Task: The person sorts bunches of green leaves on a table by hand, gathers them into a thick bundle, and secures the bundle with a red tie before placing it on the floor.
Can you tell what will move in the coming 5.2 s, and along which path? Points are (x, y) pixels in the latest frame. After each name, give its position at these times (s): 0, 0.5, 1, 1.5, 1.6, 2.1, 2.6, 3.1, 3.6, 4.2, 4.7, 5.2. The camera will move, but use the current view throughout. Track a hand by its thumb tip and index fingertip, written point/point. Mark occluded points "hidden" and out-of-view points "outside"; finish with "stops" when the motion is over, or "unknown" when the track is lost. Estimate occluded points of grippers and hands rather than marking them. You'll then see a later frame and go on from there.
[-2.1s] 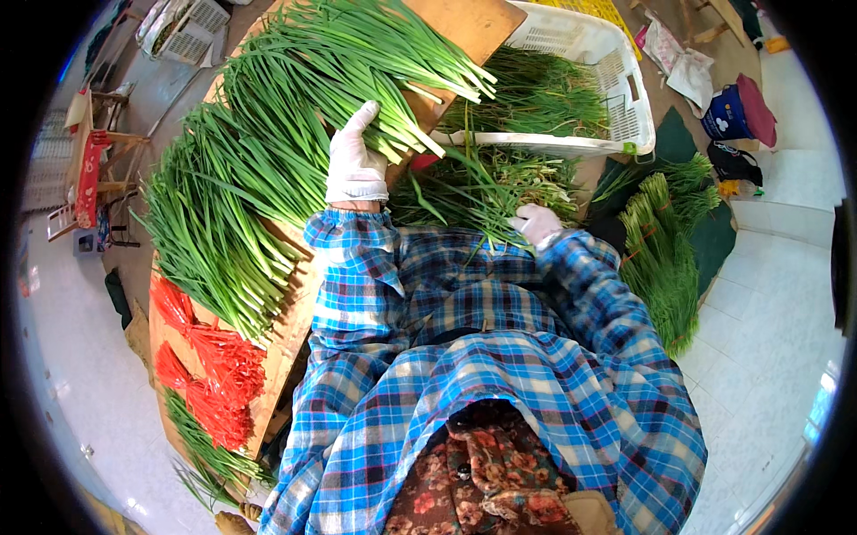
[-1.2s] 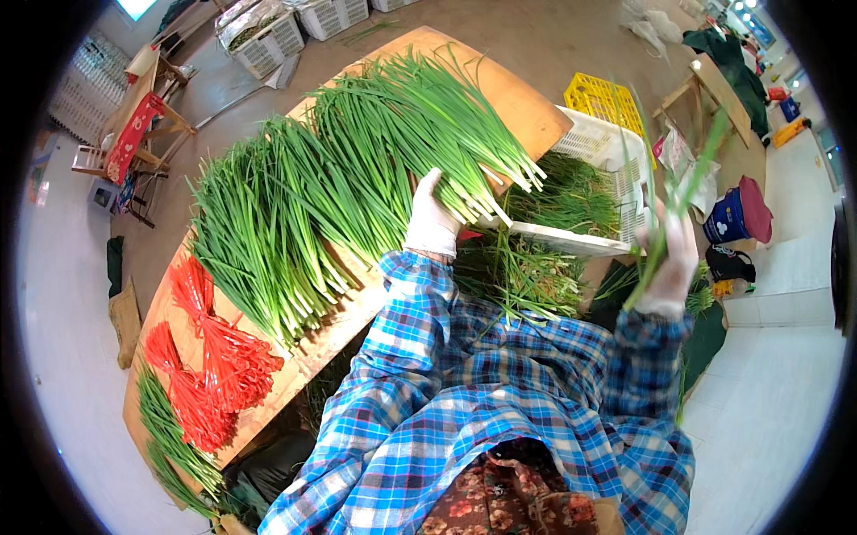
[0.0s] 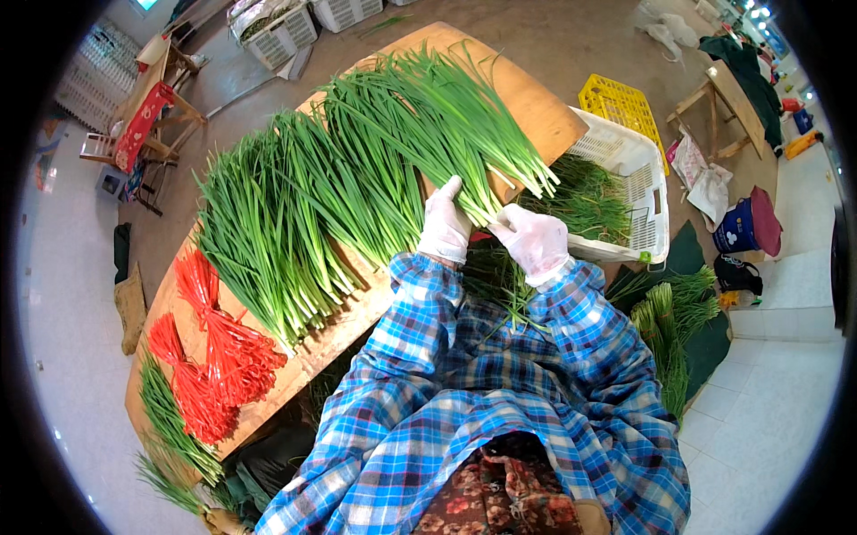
bunch of long green leaves: (431, 131) (426, 134) (439, 133) (431, 132) (427, 133) (429, 131) (433, 130) (423, 131) (426, 127) (447, 110) (451, 110) (439, 114)
left hand: (456, 177)/(465, 174) (456, 181)/(464, 178) (455, 172)/(469, 166) (460, 177)/(466, 177) (453, 177)/(463, 177) (454, 174)/(466, 172) (452, 175)/(469, 171) (451, 170)/(468, 167) (450, 169)/(469, 164) (493, 141)/(497, 142) (489, 154)/(489, 155) (478, 154)/(486, 156)
right hand: (493, 223)/(507, 224) (483, 202)/(487, 204) (550, 297)/(550, 305) (510, 191)/(516, 193) (508, 190)/(512, 191) (507, 201)/(511, 207) (510, 165)/(513, 168) (520, 144)/(521, 145) (501, 158)/(503, 159) (506, 132)/(503, 139) (504, 188)/(501, 177) (564, 299)/(559, 295)

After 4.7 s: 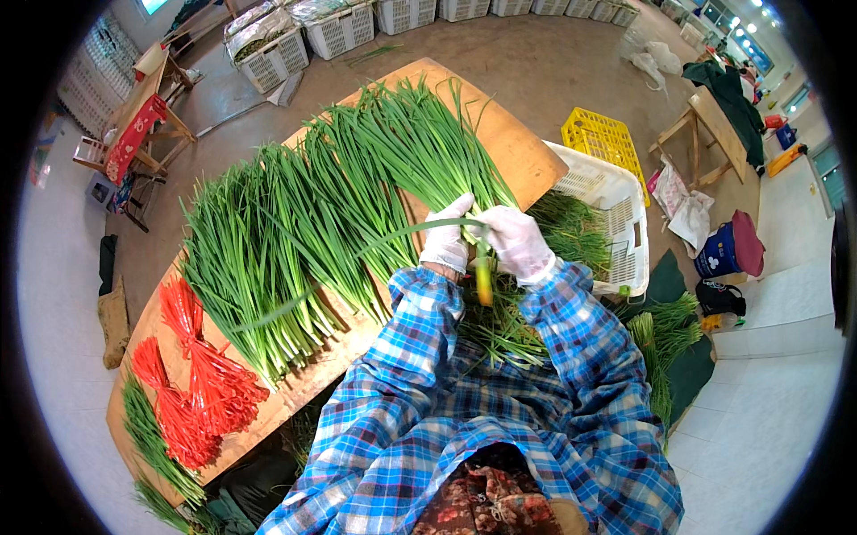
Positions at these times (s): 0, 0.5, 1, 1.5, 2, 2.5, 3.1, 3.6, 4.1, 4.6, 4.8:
bunch of long green leaves: (428, 154) (417, 157) (424, 151) (419, 156) (416, 154) (421, 148) (411, 145) (414, 150) (422, 138) stops
left hand: (465, 197)/(465, 198) (454, 197)/(462, 199) (452, 196)/(458, 198) (446, 198)/(450, 201) (440, 197)/(444, 199) (447, 185)/(452, 185) (424, 188)/(437, 186) (424, 188)/(439, 185) (441, 173)/(459, 174) stops
right hand: (478, 234)/(476, 223) (539, 338)/(534, 334) (468, 227)/(474, 216) (525, 207)/(536, 202) (504, 216)/(509, 204) (494, 224)/(498, 230) (500, 249)/(503, 246) (490, 206)/(490, 208) (481, 212)/(487, 216) (499, 239)/(505, 244) (502, 243)/(508, 250)

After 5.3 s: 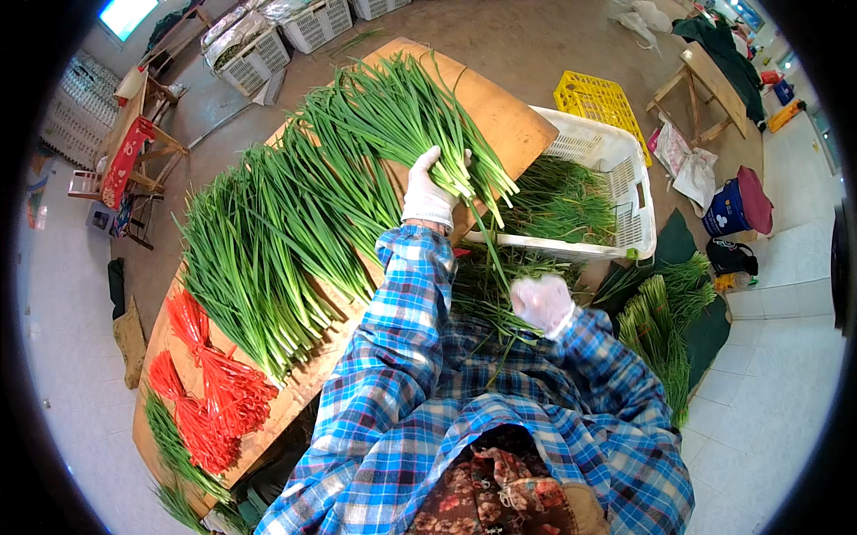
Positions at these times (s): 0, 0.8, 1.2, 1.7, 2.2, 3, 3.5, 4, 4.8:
left hand: (431, 148)/(446, 147) (426, 162)/(434, 159) (434, 167)/(440, 165) (464, 197)/(467, 224) (476, 154)/(480, 168) (447, 156)/(468, 164) (447, 170)/(454, 178) (445, 171)/(451, 184) (445, 182)/(449, 174)
right hand: (517, 293)/(522, 298) (505, 212)/(505, 212) (498, 172)/(506, 170) (494, 162)/(501, 163) (485, 163)/(490, 169) (537, 313)/(539, 317) (511, 165)/(517, 159) (499, 173)/(498, 170) (454, 160)/(465, 156)

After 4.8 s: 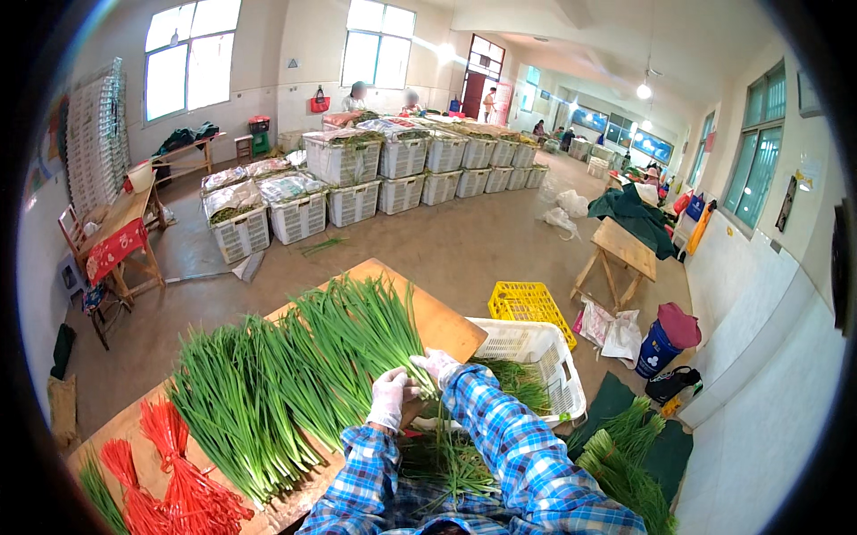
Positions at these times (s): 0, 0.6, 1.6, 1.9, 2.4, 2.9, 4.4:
bunch of long green leaves: (382, 328) (369, 337) (367, 340) (340, 360) stops
bunch of long green leaves: (315, 368) (315, 368) (315, 368) (315, 368) (312, 380) (306, 368) (376, 278)
left hand: (404, 373)/(407, 369) (411, 388)/(412, 381) (360, 459)/(342, 439) (359, 456)/(328, 441) (358, 441)/(344, 430) (365, 435)/(367, 423) (417, 359)/(395, 329)
right hand: (410, 359)/(417, 357) (404, 379)/(432, 337) (413, 373)/(434, 333) (378, 402)/(395, 363) (338, 418)/(364, 380) (349, 414)/(358, 369) (388, 397)/(399, 356)

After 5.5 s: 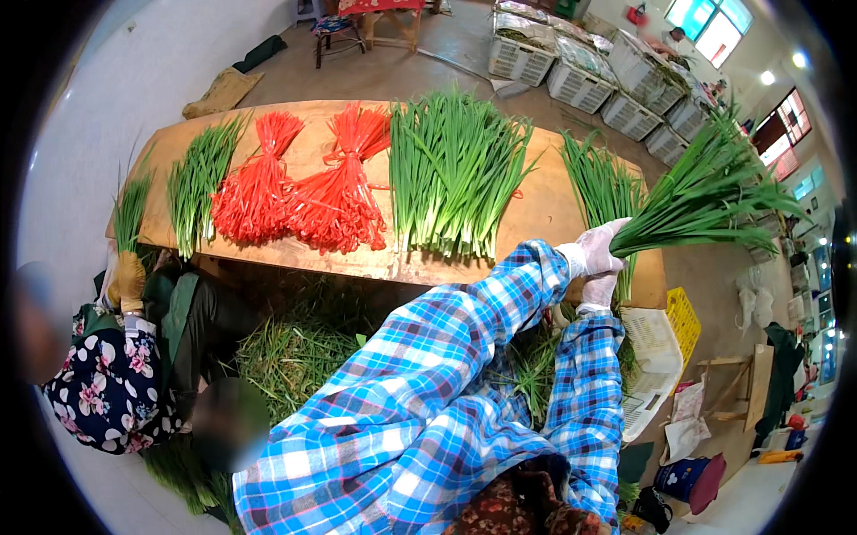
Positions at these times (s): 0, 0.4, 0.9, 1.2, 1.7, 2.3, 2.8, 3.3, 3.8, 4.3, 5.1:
bunch of long green leaves: (683, 207) (558, 118) (453, 141) (482, 128) (566, 133) (574, 145) (477, 152) (466, 181) (471, 187) hidden hidden
left hand: (623, 266)/(630, 217) (573, 165)/(566, 154) (463, 141)/(461, 135) (502, 131)/(493, 100) (573, 180)/(561, 139) (574, 168)/(567, 143) (498, 97)/(497, 105) (472, 127)/(458, 124) (490, 147)/(454, 106) (488, 176)/(482, 124) (472, 191)/(476, 142)
right hand: (578, 259)/(598, 236) (514, 183)/(521, 161) (440, 179)/(461, 162) (461, 176)/(484, 143) (530, 202)/(563, 156) (541, 184)/(559, 160) (468, 134)/(488, 132) (459, 157)/(484, 144) (485, 142)/(494, 134) (478, 204)/(494, 177) (513, 157)/(516, 152)

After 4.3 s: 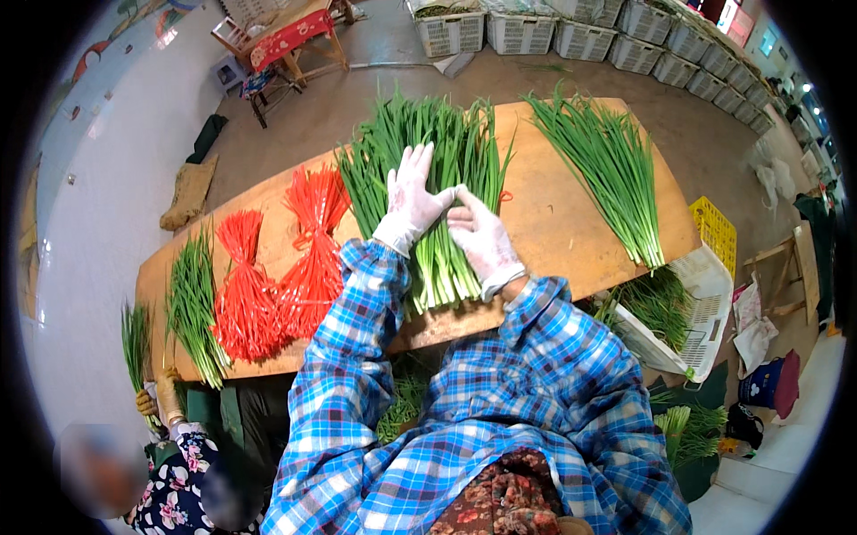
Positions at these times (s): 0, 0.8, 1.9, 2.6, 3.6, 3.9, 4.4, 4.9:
left hand: (454, 192)/(426, 143) (445, 213)/(428, 164) (444, 202)/(424, 156) (456, 200)/(440, 150) (443, 204)/(444, 173) (436, 187)/(435, 151) (414, 171)/(401, 147) (386, 147)/(387, 133)
right hand: (452, 228)/(459, 192) (476, 154)/(478, 146) (568, 241)/(563, 237) (508, 205)/(508, 204) (444, 204)/(441, 184) (436, 203)/(435, 178) (420, 212)/(415, 195) (446, 208)/(443, 185)

